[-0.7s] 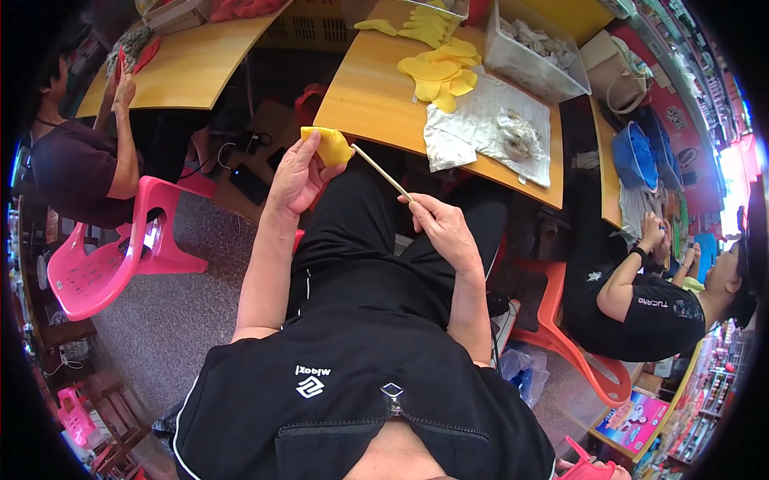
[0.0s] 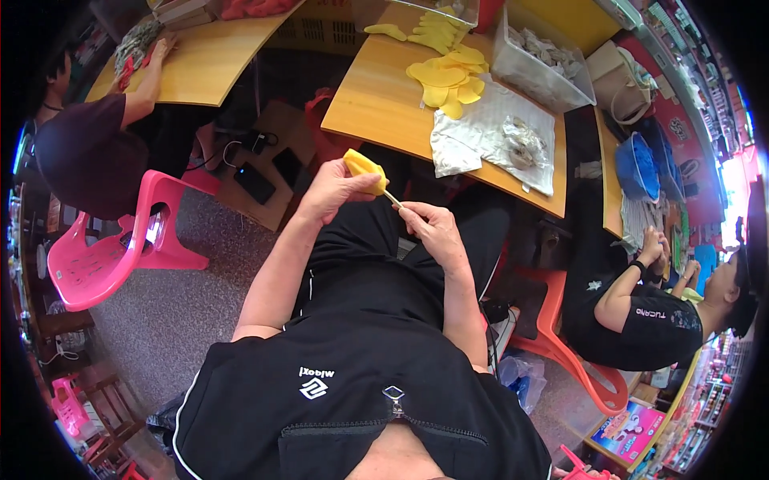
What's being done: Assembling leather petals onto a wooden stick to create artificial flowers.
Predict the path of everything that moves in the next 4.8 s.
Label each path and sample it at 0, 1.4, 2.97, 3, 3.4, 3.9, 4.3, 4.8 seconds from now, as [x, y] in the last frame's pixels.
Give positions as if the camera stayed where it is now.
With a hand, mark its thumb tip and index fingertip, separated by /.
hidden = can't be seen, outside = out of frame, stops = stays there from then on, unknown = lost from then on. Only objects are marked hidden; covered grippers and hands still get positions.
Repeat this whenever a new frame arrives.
left hand: [376, 173]/[377, 170] [359, 145]/[376, 143] [375, 161]/[378, 163] [375, 161]/[378, 163] [374, 161]/[386, 164] [366, 154]/[382, 157] [368, 146]/[381, 146] [368, 144]/[378, 144]
right hand: [404, 210]/[399, 206] [397, 202]/[390, 219] [400, 202]/[396, 208] [401, 201]/[399, 205] [399, 202]/[391, 213] [399, 202]/[390, 215] stops

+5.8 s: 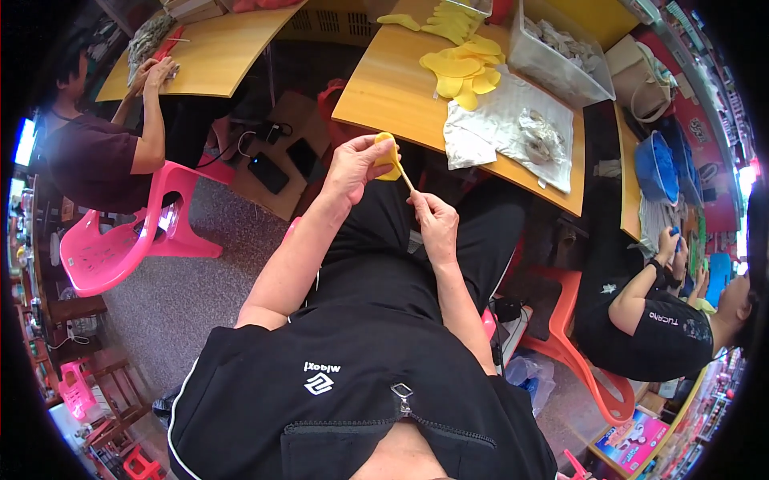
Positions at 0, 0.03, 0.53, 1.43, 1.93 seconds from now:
left hand: [387, 140]/[391, 138] [388, 142]/[391, 140] [384, 146]/[391, 149] [385, 139]/[391, 136] [375, 124]/[390, 127]

